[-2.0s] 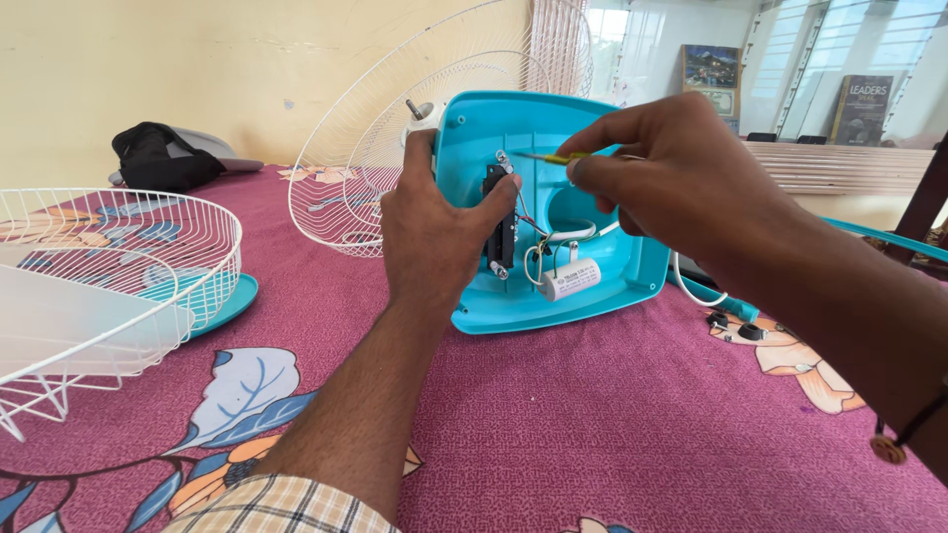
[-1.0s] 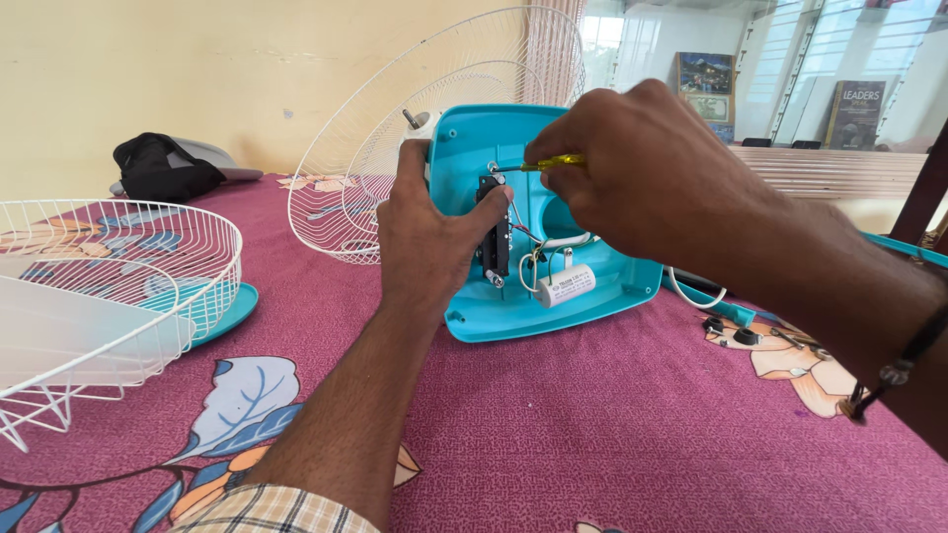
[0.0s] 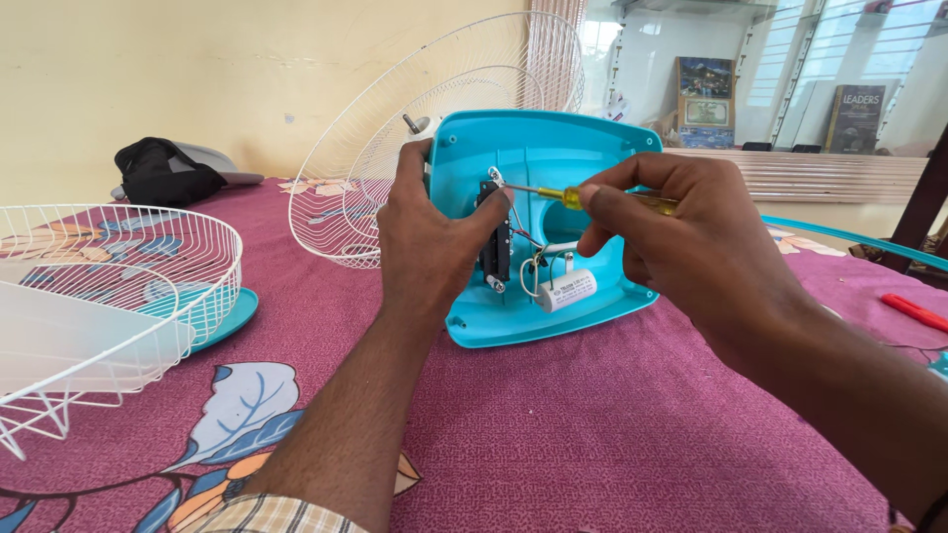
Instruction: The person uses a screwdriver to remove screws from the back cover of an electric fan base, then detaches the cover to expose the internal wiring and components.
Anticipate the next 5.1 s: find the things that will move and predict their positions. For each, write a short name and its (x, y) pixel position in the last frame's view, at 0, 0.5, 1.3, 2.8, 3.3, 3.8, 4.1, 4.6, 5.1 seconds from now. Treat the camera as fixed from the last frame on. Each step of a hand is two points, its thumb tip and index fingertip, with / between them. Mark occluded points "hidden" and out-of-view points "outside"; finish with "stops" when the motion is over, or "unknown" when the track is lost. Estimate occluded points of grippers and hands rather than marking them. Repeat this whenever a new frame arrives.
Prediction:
yellow-handled screwdriver: (581, 198) (575, 189) (582, 179) (601, 197) (591, 205) (583, 206) (581, 211) (580, 185) (582, 159)
right hand: (593, 201)/(584, 213) (586, 186)/(574, 205) (578, 180)/(580, 181) (603, 218)/(591, 185) (620, 192)/(628, 213) (607, 191)/(616, 210) (610, 202)/(613, 224) (607, 160)/(600, 196) (584, 171)/(569, 154)

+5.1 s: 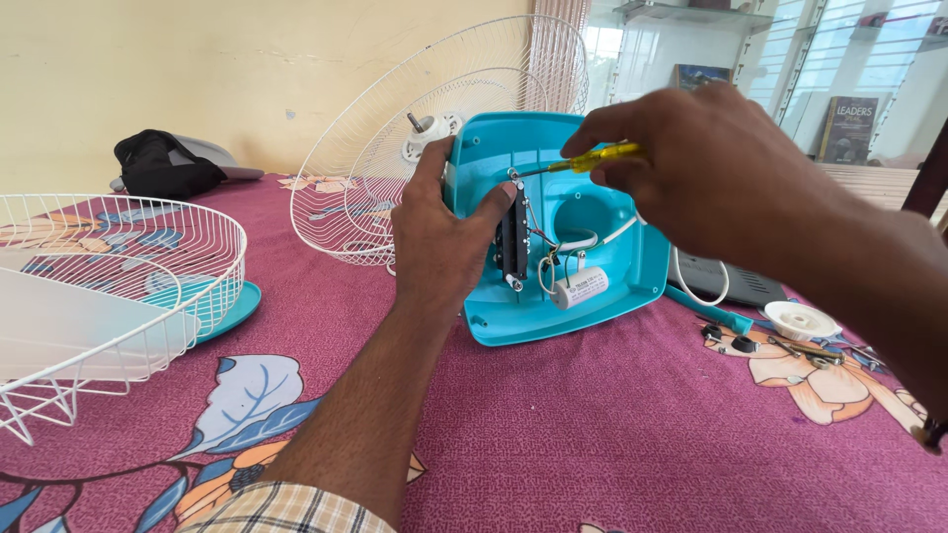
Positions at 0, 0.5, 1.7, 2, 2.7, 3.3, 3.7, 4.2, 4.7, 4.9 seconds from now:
yellow-handled screwdriver: (588, 160) (616, 200) (579, 218) (580, 209) (567, 163) (618, 174) (610, 178) (598, 195) stops
right hand: (590, 172)/(575, 155) (643, 187)/(623, 208) (612, 212)/(569, 232) (607, 194)/(572, 216) (572, 171)/(566, 162) (640, 189)/(622, 173) (637, 163)/(622, 178) (625, 177)/(602, 196) (623, 174)/(602, 200) (619, 181)/(600, 199)

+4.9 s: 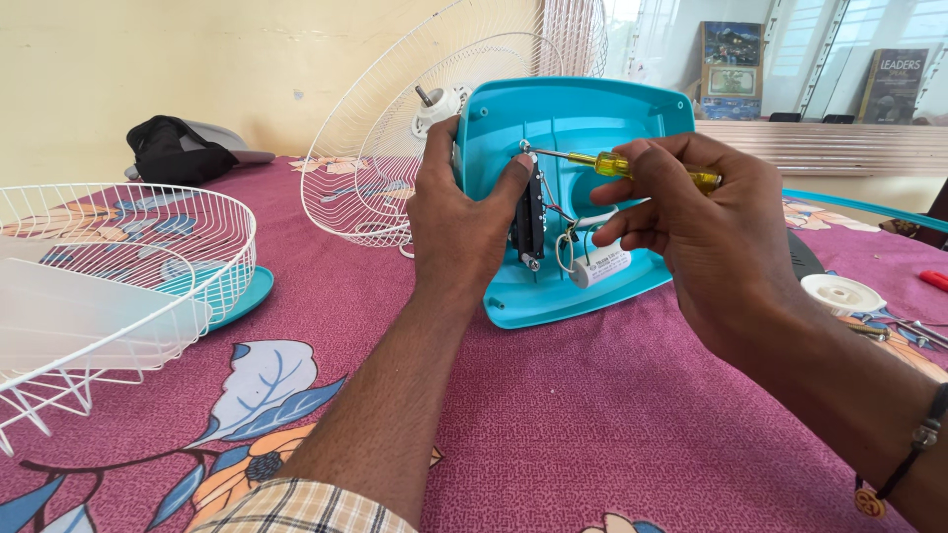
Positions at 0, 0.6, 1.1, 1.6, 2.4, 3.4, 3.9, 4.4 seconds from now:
yellow-handled screwdriver: (616, 164) (614, 131) (628, 140) (619, 171) (610, 178) (656, 131) (634, 167) (613, 173)
right hand: (642, 147)/(621, 168) (615, 130)/(601, 118) (630, 158)/(605, 131) (652, 152)/(625, 169) (644, 157)/(622, 182) (647, 172)/(639, 124) (658, 164)/(635, 182) (639, 162)/(610, 176)

